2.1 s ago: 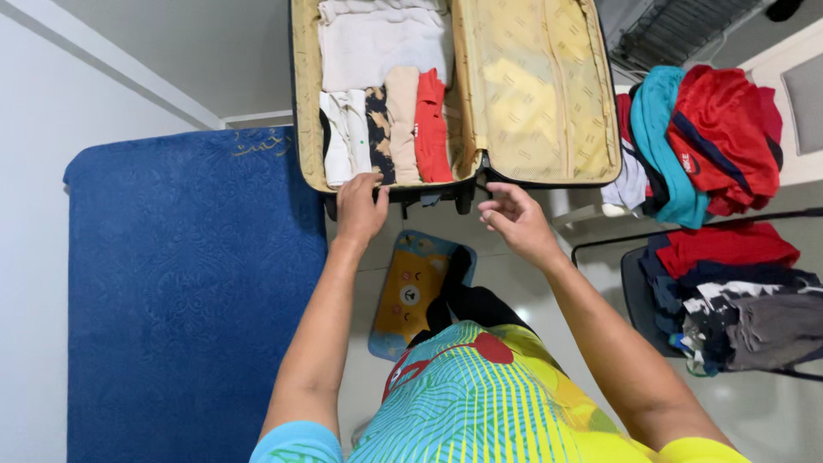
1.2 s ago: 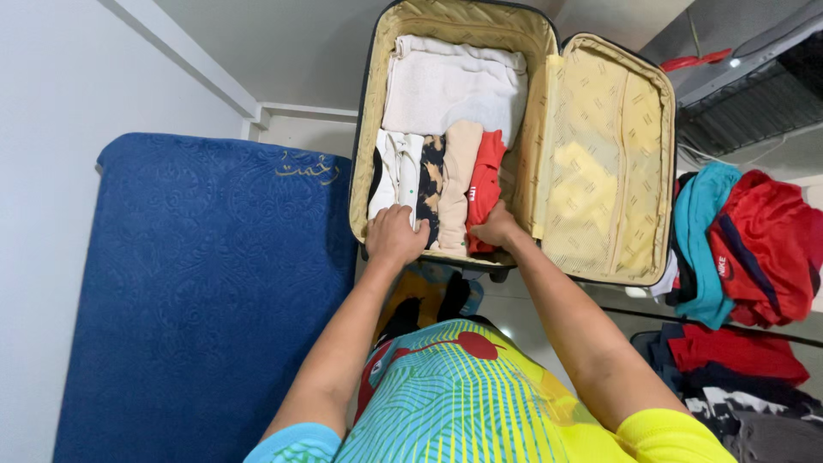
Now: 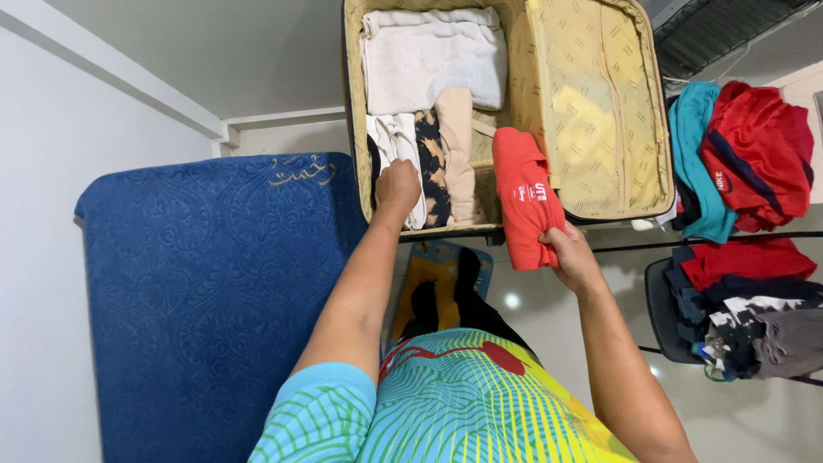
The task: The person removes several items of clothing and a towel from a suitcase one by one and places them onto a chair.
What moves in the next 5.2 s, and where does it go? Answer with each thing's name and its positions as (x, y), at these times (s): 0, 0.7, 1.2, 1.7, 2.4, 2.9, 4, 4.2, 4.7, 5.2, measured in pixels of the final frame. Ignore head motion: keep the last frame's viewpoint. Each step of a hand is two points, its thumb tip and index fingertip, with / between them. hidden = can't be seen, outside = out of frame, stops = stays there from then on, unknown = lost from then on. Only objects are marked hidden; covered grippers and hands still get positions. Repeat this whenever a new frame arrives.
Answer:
coral red T-shirt: (527, 198) (563, 191) (603, 229) (625, 260) (674, 291) (721, 351) (710, 390) (706, 404) (752, 394) (704, 398)
left hand: (412, 169)/(410, 175) (459, 255)/(463, 238) (492, 201)/(500, 193) (505, 202)/(501, 200) (654, 306)/(637, 271) (694, 343)/(707, 345) (764, 388)/(733, 386) (769, 396)/(753, 391) (693, 297)/(711, 300) (694, 307)/(708, 318)
right hand: (543, 234)/(536, 221) (579, 239)/(569, 216) (614, 288)/(607, 262) (633, 319)/(623, 297) (664, 351)/(661, 317) (679, 377)/(706, 366) (748, 399)/(797, 381) (743, 393)/(733, 373) (777, 462)/(765, 435) outside/(720, 442)

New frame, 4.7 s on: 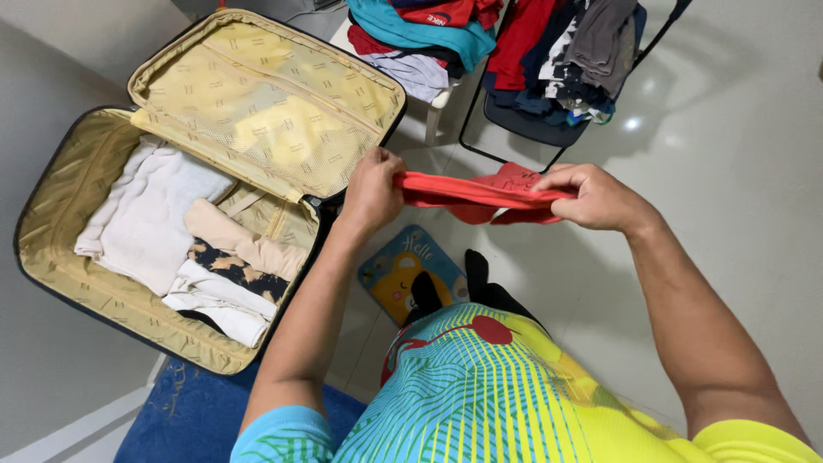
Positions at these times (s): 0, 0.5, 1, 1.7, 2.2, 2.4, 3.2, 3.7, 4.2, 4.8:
coral red T-shirt: (482, 195) (485, 222) (502, 198) (557, 178) (538, 89) (500, 120) (540, 147) (553, 111) (557, 79) (532, 37)
left hand: (396, 181)/(404, 169) (407, 183)/(426, 175) (447, 161)/(437, 155) (589, 189)/(589, 147) outside (475, 39)/(471, 15) (584, 122)/(576, 92) (539, 56)/(525, 42) (470, 84)/(452, 77) (472, 82)/(453, 71)
right hand: (557, 205)/(534, 197) (566, 224)/(545, 222) (569, 207)/(594, 203) (596, 186)/(596, 161) (562, 177)/(562, 145) (615, 146)/(608, 133) (598, 133)/(623, 76) (578, 78)/(576, 64) (577, 50)/(588, 33) (564, 88)/(569, 73)

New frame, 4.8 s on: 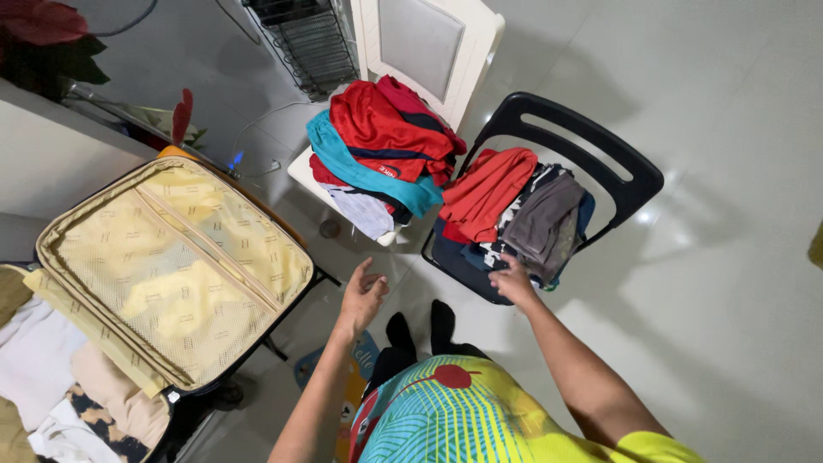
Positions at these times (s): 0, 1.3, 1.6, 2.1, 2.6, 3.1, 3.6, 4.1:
beige T-shirt: (118, 392) (86, 398) (93, 402) (106, 440) (106, 440) (106, 440) (141, 416) (75, 458)
left hand: (384, 279)/(371, 258) (145, 395)/(132, 380) (169, 426)/(145, 404) (151, 443)/(119, 440) (161, 437)/(117, 440) (115, 446)/(63, 456) (160, 398)/(153, 398) (65, 451)/(64, 424)
right hand: (489, 274)/(499, 253) (314, 397)/(313, 369) (306, 430)/(304, 400) outside/(328, 448) outside/(318, 460) outside outside outside

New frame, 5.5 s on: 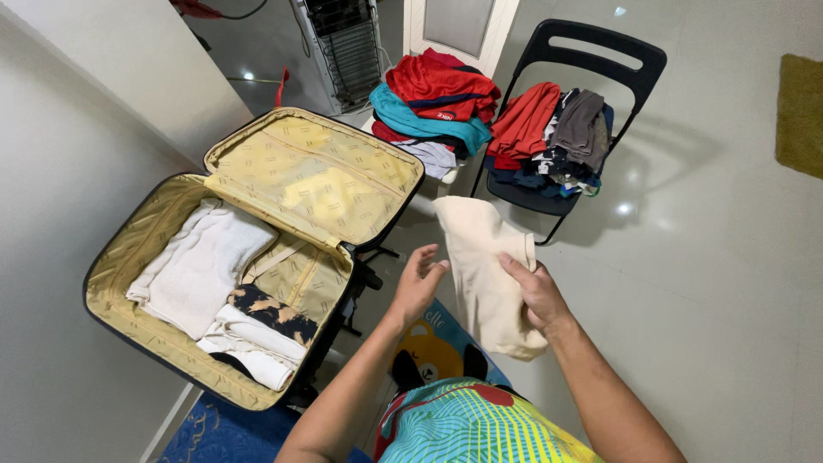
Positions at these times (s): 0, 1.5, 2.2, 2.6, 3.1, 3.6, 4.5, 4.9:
beige T-shirt: (491, 274) (484, 318) (486, 285) (515, 285) (496, 289) (522, 278) (555, 247) (558, 238)
left hand: (445, 264)/(435, 245) (500, 275)/(488, 253) (434, 261)/(433, 250) (484, 274)/(490, 268) (474, 272)/(495, 259) (477, 311)/(501, 297) (571, 244)/(559, 207) (582, 211)/(573, 203)
right hand: (505, 259)/(492, 253) (488, 288)/(475, 283) (542, 272)/(531, 263) (525, 271)/(514, 262) (574, 292)/(556, 288) (586, 239)/(571, 236) (564, 242)/(556, 226) (538, 274)/(529, 230)

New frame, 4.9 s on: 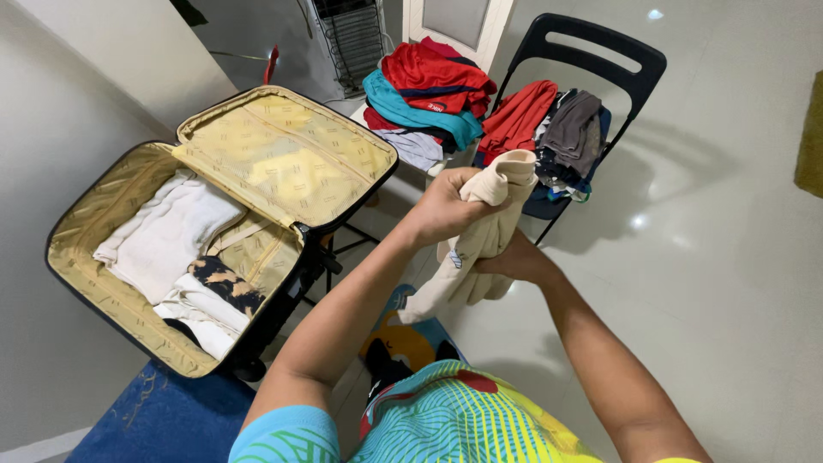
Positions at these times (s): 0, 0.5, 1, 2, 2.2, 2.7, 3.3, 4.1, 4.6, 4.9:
beige T-shirt: (482, 231) (425, 187) (481, 234) (468, 229) (464, 233) (493, 232) (521, 192) (517, 154) (541, 150) (539, 122)
left hand: (504, 205)/(500, 197) (352, 122)/(346, 108) (382, 204)/(359, 197) (462, 220)/(455, 192) (457, 199)/(447, 180) (449, 201)/(437, 190) (452, 153)/(452, 155) (527, 93)/(526, 105) (465, 131)/(456, 138) (454, 134)/(441, 141)
right hand: (473, 269)/(471, 224) (495, 243)/(484, 220) (533, 222)/(527, 172) (461, 271)/(472, 202) (459, 254)/(461, 223) (495, 227)/(495, 210) (522, 167)/(521, 161) (524, 120)/(521, 115) (551, 119)/(557, 113) (551, 92)/(557, 84)

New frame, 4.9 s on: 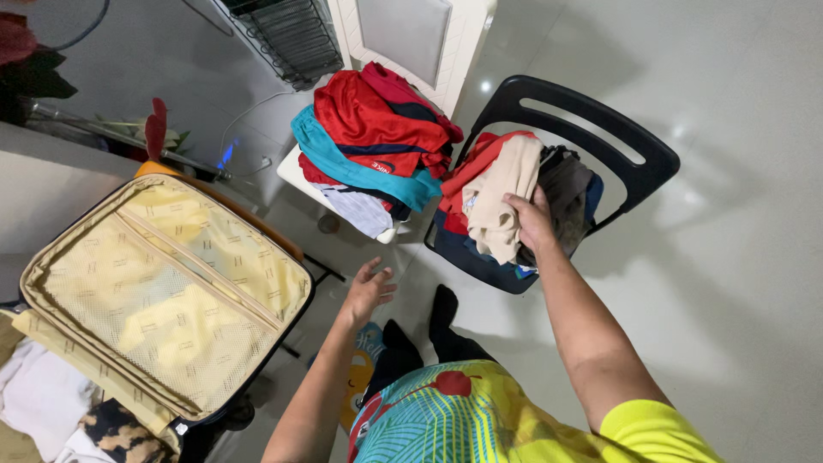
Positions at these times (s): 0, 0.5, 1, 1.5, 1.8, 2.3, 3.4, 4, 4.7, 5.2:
beige T-shirt: (502, 195) (458, 183) stops
black and tan tie-dye shirt: (125, 433) (125, 433) (125, 433) (125, 433) outside (137, 462) (276, 436) (400, 455) outside outside
left hand: (388, 269)/(377, 259) (387, 269)/(380, 252) (308, 297)/(303, 283) (125, 454)/(126, 440) outside outside outside outside/(328, 457) outside outside
right hand: (508, 199)/(517, 179) (492, 241)/(503, 222) (423, 291)/(425, 266) (287, 397)/(290, 363) (216, 462)/(215, 431) outside outside outside outside outside

